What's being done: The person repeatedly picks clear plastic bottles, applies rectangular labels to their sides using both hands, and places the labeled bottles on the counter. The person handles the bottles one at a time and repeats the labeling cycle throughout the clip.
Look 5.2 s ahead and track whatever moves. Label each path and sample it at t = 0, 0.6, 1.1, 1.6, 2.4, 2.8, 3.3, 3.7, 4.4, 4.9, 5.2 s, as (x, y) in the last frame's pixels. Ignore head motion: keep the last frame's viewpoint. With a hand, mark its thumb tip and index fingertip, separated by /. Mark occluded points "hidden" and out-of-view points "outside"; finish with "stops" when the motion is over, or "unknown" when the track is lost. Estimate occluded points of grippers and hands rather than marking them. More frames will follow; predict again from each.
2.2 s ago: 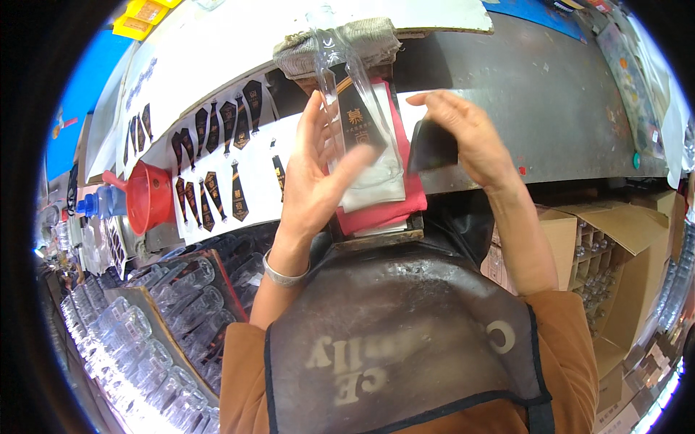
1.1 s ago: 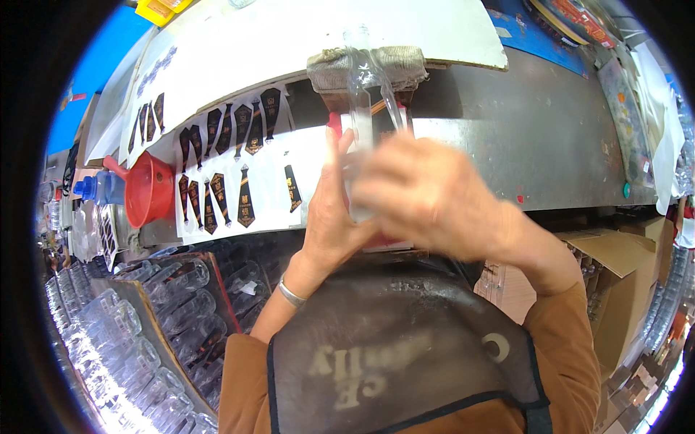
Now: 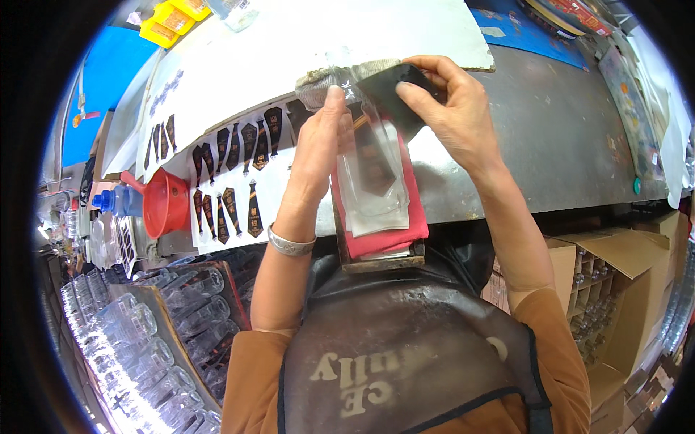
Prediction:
clear bottle: (367, 146) (368, 145) (368, 145) (367, 147) (369, 151) (367, 142) (368, 131) (368, 131) (367, 131) (355, 130) (360, 135)
black squeegee card: (393, 98) (386, 119) (383, 118) (358, 125) (428, 177) (451, 197) hidden hidden hidden hidden hidden
clear barcode label: hidden hidden hidden hidden hidden hidden (148, 90) (174, 80) (200, 118) (258, 129) (347, 154)
left hand: (328, 88)/(362, 121) (341, 90)/(362, 123) (339, 95)/(370, 114) (340, 96)/(355, 103) (341, 160)/(315, 109) (387, 215)/(323, 138) (332, 174)/(277, 118) (211, 74)/(187, 79) (210, 133)/(206, 124) (349, 171)/(356, 160) (364, 187)/(363, 150)
right hand: (401, 88)/(405, 65) (393, 107)/(403, 86) (408, 123)/(389, 109) (389, 146)/(366, 138) (405, 138)/(392, 118) (443, 142)/(413, 162) (424, 191)/(428, 166) (447, 172)/(448, 155) (407, 208)/(410, 152) (392, 207)/(393, 155) (391, 208)/(394, 153)

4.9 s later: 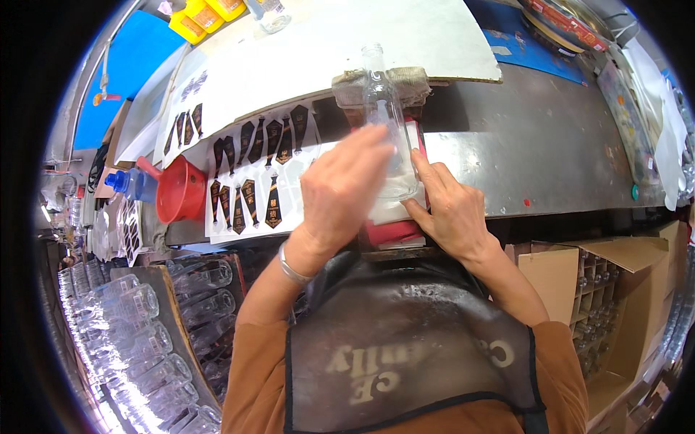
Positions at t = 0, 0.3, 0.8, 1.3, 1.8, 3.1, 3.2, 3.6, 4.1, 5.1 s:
clear bottle: (384, 125) (388, 129) (390, 134) (390, 137) (391, 139) (386, 129) (390, 135) (391, 135) (395, 129) outside
black squeegee card: hidden hidden (449, 204) (437, 203) (455, 150) (374, 192) (394, 83) (396, 144) (404, 60) hidden
clear barcode label: (304, 108) (391, 127) (395, 146) (394, 143) (396, 147) (386, 131) (392, 142) (392, 146) (395, 141) outside
left hand: (379, 158)/(386, 148) (390, 175)/(392, 141) (377, 157)/(374, 120) (386, 162)/(380, 122) (387, 161)/(380, 122) (401, 204)/(335, 136) (400, 205)/(337, 134) (388, 208)/(335, 140) (338, 116)/(311, 73) outside
right hand: (412, 199)/(416, 150) (411, 200)/(417, 148) (417, 147)/(413, 134) (399, 153)/(403, 135) (466, 121)/(449, 122) (387, 194)/(375, 182) (401, 91)/(398, 79) (423, 160)/(412, 145) (405, 82)/(399, 66) (615, 143)/(603, 151)

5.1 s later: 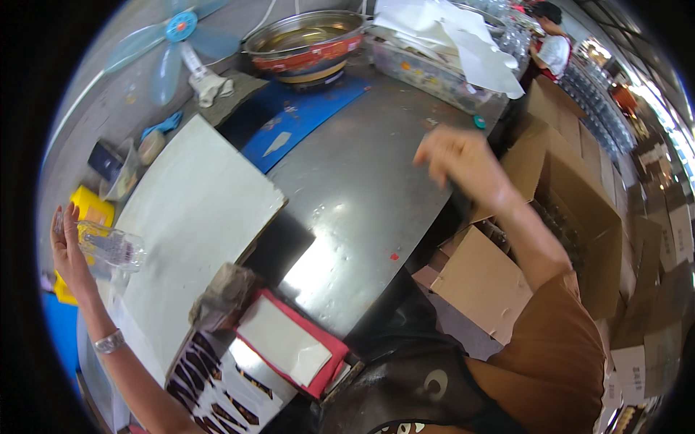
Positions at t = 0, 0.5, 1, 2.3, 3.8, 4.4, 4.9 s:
clear bottle: (106, 244) (113, 235) (122, 225) stops
black squeegee card: hidden hidden hidden (512, 250) (351, 364) (360, 351) (366, 340)
clear bottle: hidden hidden hidden (247, 327) (254, 313) (263, 312) (264, 305)
right hand: (424, 149)/(420, 162) (569, 181)/(572, 182) (514, 220)/(516, 214) (501, 231)/(501, 229) (300, 348)/(278, 310) (313, 335)/(291, 302) (317, 323)/(297, 296)

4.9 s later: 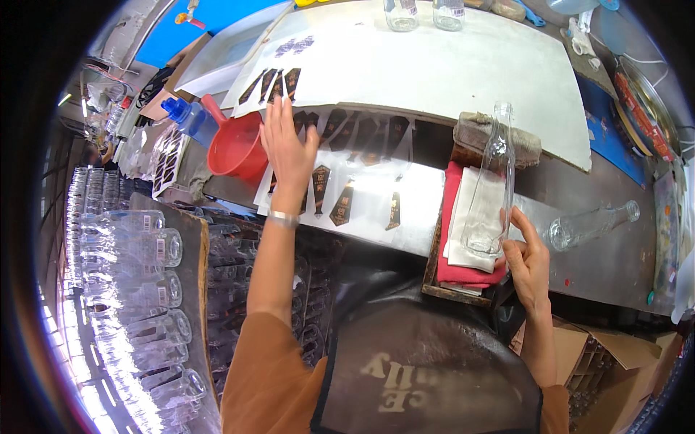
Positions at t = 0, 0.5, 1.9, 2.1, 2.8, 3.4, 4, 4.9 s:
black squeegee card: (506, 293) hidden (513, 260) (503, 273) (509, 271) (515, 269) (531, 242) (527, 146)
clear bottle: (492, 184) (495, 187) (497, 191) (497, 189) (494, 187) (493, 190) (502, 192) (500, 196)
black tie-shaped label: (291, 82) (342, 110) (494, 209) (494, 204) (492, 201) (494, 197) (501, 208) (500, 214)
left hand: (311, 130)/(289, 102) (321, 107)/(337, 101) (485, 195)/(493, 151) (485, 191)/(497, 155) (468, 191)/(465, 165) (481, 217)/(470, 165) (488, 202)/(490, 154) (492, 204)/(501, 162)
right hand: (505, 242)/(513, 211) (515, 222)/(521, 191) (498, 203)/(504, 180) (489, 219)/(502, 184) (506, 213)/(498, 196) (496, 218)/(498, 193) (548, 191)/(521, 195) (530, 142)/(524, 122)

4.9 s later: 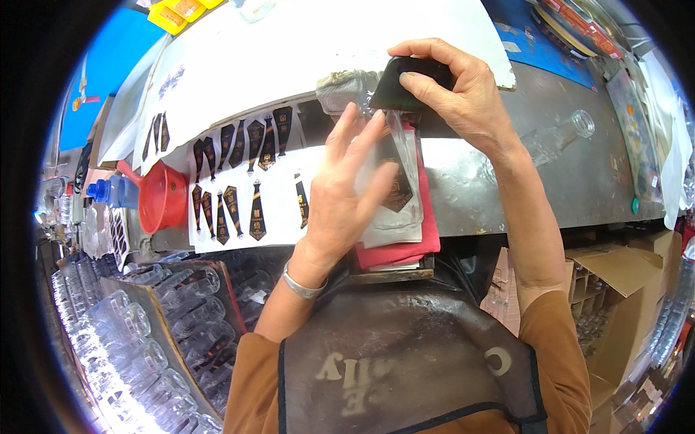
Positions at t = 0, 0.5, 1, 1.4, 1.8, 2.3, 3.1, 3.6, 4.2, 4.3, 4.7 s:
black squeegee card: (408, 85) (403, 72) (398, 102) (392, 73) hidden hidden (412, 66) (436, 175) (431, 178) (431, 179) (442, 132)
black tie-shaped label: (394, 179) (390, 175) (388, 174) (390, 173) (388, 163) (390, 170) stops
left hand: (390, 167)/(381, 116) (393, 167)/(380, 116) (396, 185)/(347, 119) (399, 190)/(341, 119) (397, 233)/(341, 146) (389, 230)/(341, 146) (394, 232)/(344, 145) (356, 100)/(373, 125) (352, 102)/(379, 126) (351, 101)/(379, 124) (364, 113)/(379, 127)
right hand: (409, 78)/(395, 57) (398, 70)/(379, 51) (401, 87)/(384, 63) (388, 74)/(375, 47) (396, 240)/(374, 232) (431, 249)/(421, 243) (418, 60)/(410, 34) (378, 97)/(401, 142) (380, 108)/(394, 142) (380, 110)/(394, 141) (447, 95)/(430, 90)

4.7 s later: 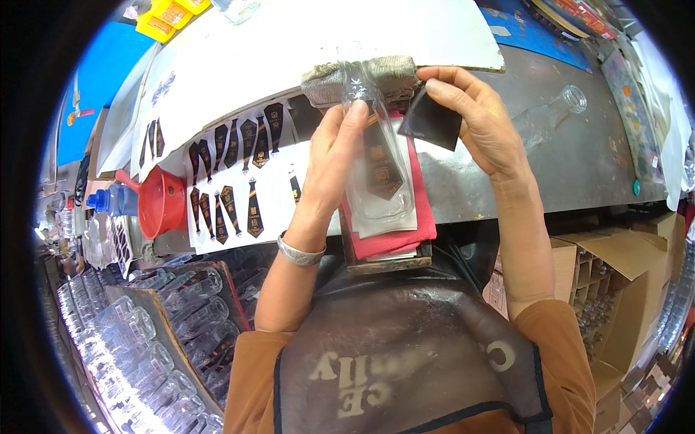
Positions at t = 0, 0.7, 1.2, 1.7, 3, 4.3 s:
black squeegee card: (431, 117) (379, 70) (404, 132) (435, 110) hidden (455, 263)
clear bottle: (374, 146) (373, 149) (372, 146) (374, 152) (371, 134) (381, 133)
black tie-shaped label: (378, 159) (380, 160) (379, 164) (380, 164) (372, 140) (372, 140)
left hand: (351, 103)/(369, 117) (323, 113)/(335, 108) (303, 103)/(326, 106) (364, 84)/(356, 124) (299, 143)/(308, 128) (397, 216)/(346, 146)
right hand: (433, 80)/(416, 76) (381, 51)/(367, 37) (413, 129)/(404, 110) (447, 92)/(443, 77) (392, 177)/(369, 169) (427, 196)/(420, 175)

